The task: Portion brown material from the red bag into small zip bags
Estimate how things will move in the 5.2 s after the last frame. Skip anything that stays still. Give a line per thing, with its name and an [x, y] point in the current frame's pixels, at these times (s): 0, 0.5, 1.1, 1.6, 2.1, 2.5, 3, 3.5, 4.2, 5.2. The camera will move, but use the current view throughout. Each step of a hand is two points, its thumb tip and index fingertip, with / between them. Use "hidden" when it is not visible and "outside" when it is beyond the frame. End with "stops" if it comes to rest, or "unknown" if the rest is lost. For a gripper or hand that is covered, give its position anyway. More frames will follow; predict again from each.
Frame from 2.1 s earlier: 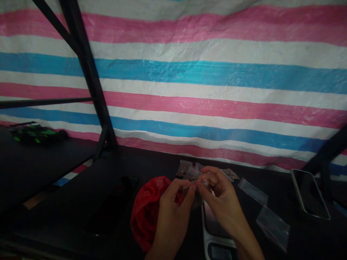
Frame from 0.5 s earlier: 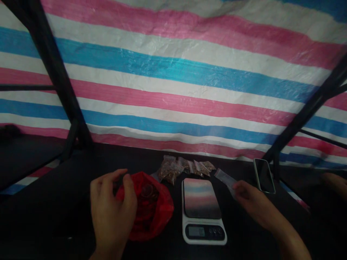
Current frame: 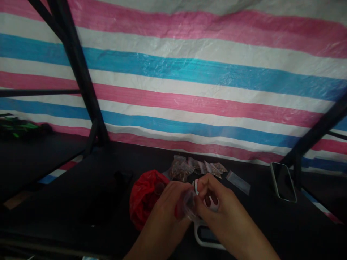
clear small zip bag: [190, 204] [129, 186] [121, 190] [116, 186] [119, 186] [121, 186] [127, 184] [127, 186] [119, 188] [121, 187]
red plastic bag: [150, 199] [150, 199] [146, 208] [146, 208] [148, 210] [146, 211] [152, 210] [150, 208] stops
small clear plastic cup: [160, 188] [161, 189] [160, 188] [156, 189] [158, 191] [157, 191] [160, 191] [156, 197] [151, 196] [153, 198]
left hand: [188, 206]/[195, 191] [141, 183]/[133, 178] [137, 188]/[133, 185] [136, 183]/[133, 182] [137, 183]/[133, 181] [137, 184]/[131, 180] [143, 182]/[139, 178] [145, 181]/[135, 179] [137, 185]/[129, 182] [136, 183]/[130, 180]
right hand: [194, 198]/[197, 197] [163, 188]/[161, 187] [156, 193]/[155, 189] [155, 187]/[157, 187] [154, 191]/[155, 191] [157, 189]/[158, 190] [156, 191]/[158, 193] [152, 199]/[152, 197] [148, 197]/[150, 196] [150, 201]/[152, 197]

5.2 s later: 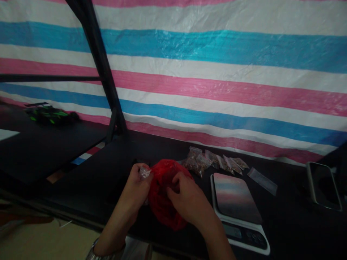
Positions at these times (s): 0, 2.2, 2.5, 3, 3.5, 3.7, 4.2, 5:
clear small zip bag: [144, 173] [172, 244] [155, 202] [169, 220] [149, 206] [162, 209] [154, 196] [153, 191]
red plastic bag: [169, 195] [176, 203] [185, 197] [181, 187] [176, 189] stops
small clear plastic cup: [172, 187] [188, 199] [194, 199] [185, 193] [194, 184] [189, 189] [190, 195] [181, 199]
left hand: [156, 171]/[149, 167] [182, 230]/[165, 230] [169, 201]/[154, 188] [177, 206]/[158, 207] [155, 203]/[144, 200] [165, 202]/[154, 201] [167, 191]/[150, 190] [167, 185]/[150, 184]
right hand: [169, 189]/[171, 185] [191, 199]/[192, 201] [191, 208]/[192, 205] [183, 196]/[185, 198] [192, 188]/[192, 185] [189, 196]/[187, 191] [191, 204]/[187, 196] [181, 210]/[178, 202]

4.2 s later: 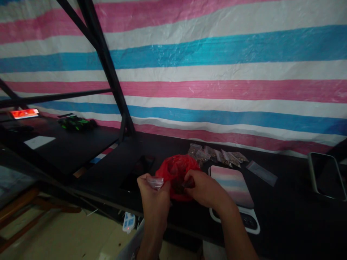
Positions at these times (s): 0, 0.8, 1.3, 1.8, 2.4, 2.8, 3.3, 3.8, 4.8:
clear small zip bag: [156, 183] [155, 178] [146, 180] [177, 173] [173, 175] [170, 173] [159, 171] [158, 181] [156, 171]
small clear plastic cup: [188, 183] [179, 187] [185, 180] [187, 163] [178, 169] [173, 164] [179, 163] [184, 173] [177, 172]
left hand: [166, 179]/[152, 178] [166, 174]/[152, 174] [160, 170]/[148, 160] [185, 174]/[181, 166] [180, 175]/[179, 171] [178, 171]/[177, 162] [168, 164]/[163, 163] [166, 176]/[162, 176] [168, 167]/[158, 168]
right hand: [188, 191]/[185, 185] [179, 195]/[177, 189] [188, 179]/[186, 181] [190, 162]/[188, 161] [178, 170]/[177, 162] [178, 171]/[171, 155] [181, 166]/[178, 157] [188, 178]/[180, 170] [177, 177]/[171, 169]

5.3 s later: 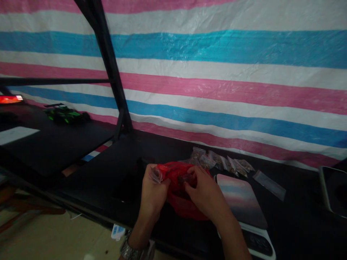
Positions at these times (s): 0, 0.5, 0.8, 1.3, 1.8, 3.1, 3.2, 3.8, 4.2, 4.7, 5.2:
clear small zip bag: [156, 176] [156, 174] [153, 174] [156, 175] [170, 200] [155, 190] [156, 190] [158, 187] [164, 189] stops
small clear plastic cup: [185, 180] [186, 182] [185, 180] [186, 195] [183, 184] [183, 188] [184, 188] [187, 178] [174, 179] [169, 174] [187, 187]
left hand: [169, 179]/[162, 169] [172, 180]/[163, 173] [170, 179]/[160, 171] [170, 170]/[159, 165] [178, 192]/[171, 193] [168, 192]/[161, 185] [168, 192]/[161, 184] [171, 181]/[164, 180] [170, 184]/[170, 180] [170, 183]/[168, 177] [175, 182]/[164, 181]
right hand: [188, 182]/[186, 176] [187, 185]/[187, 178] [183, 182]/[184, 177] [190, 203]/[183, 191] [186, 190]/[181, 182] [184, 194]/[180, 187] [184, 195]/[179, 186] [191, 179]/[187, 175] [174, 186]/[172, 170] [174, 183]/[171, 160] [192, 193]/[186, 185]

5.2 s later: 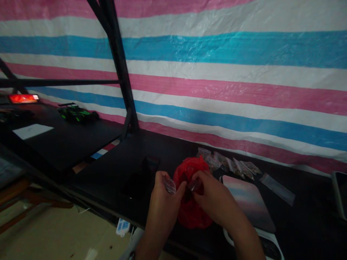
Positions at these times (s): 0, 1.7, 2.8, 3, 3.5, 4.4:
clear small zip bag: [169, 186] [171, 182] [174, 189] [184, 192] [175, 185] [172, 183]
red plastic bag: [192, 192] [197, 194] [200, 195] [198, 192] [197, 192] [196, 190]
small clear plastic cup: [193, 186] [198, 187] [202, 193] [201, 186] stops
left hand: [182, 181]/[170, 180] [183, 188]/[178, 182] [180, 187]/[178, 183] [185, 196]/[187, 186] [185, 189]/[179, 180] [186, 185]/[179, 179]
right hand: [198, 193]/[191, 185] [198, 188]/[195, 188] [205, 197]/[200, 193] [205, 191]/[202, 185] [202, 197]/[199, 188] [200, 193]/[198, 193]

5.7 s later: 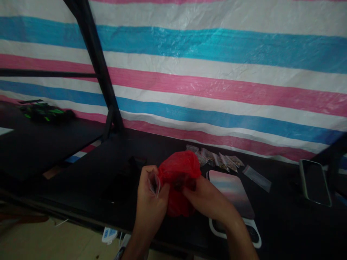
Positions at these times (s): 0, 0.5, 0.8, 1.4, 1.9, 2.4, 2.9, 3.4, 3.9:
clear small zip bag: [155, 183] [155, 183] [153, 180] [144, 178] [141, 178] [150, 181] [158, 183] [154, 184] [130, 179]
red plastic bag: [179, 182] [179, 182] [174, 180] [168, 179] [166, 178] [154, 180] stops
small clear plastic cup: [185, 183] [188, 186] [183, 181] [182, 181] [183, 180] [187, 167] [164, 173] [159, 175] [163, 174]
left hand: [166, 182]/[161, 178] [168, 183]/[161, 177] [169, 183]/[162, 173] [163, 181]/[153, 172] [161, 179]/[149, 171] unknown
right hand: [184, 188]/[178, 187] [188, 188]/[184, 182] [183, 184]/[184, 174] [182, 186]/[180, 178] [180, 184]/[178, 180] [190, 169]/[188, 166] [167, 181]/[161, 169] [166, 185]/[155, 169] [165, 182]/[164, 171]

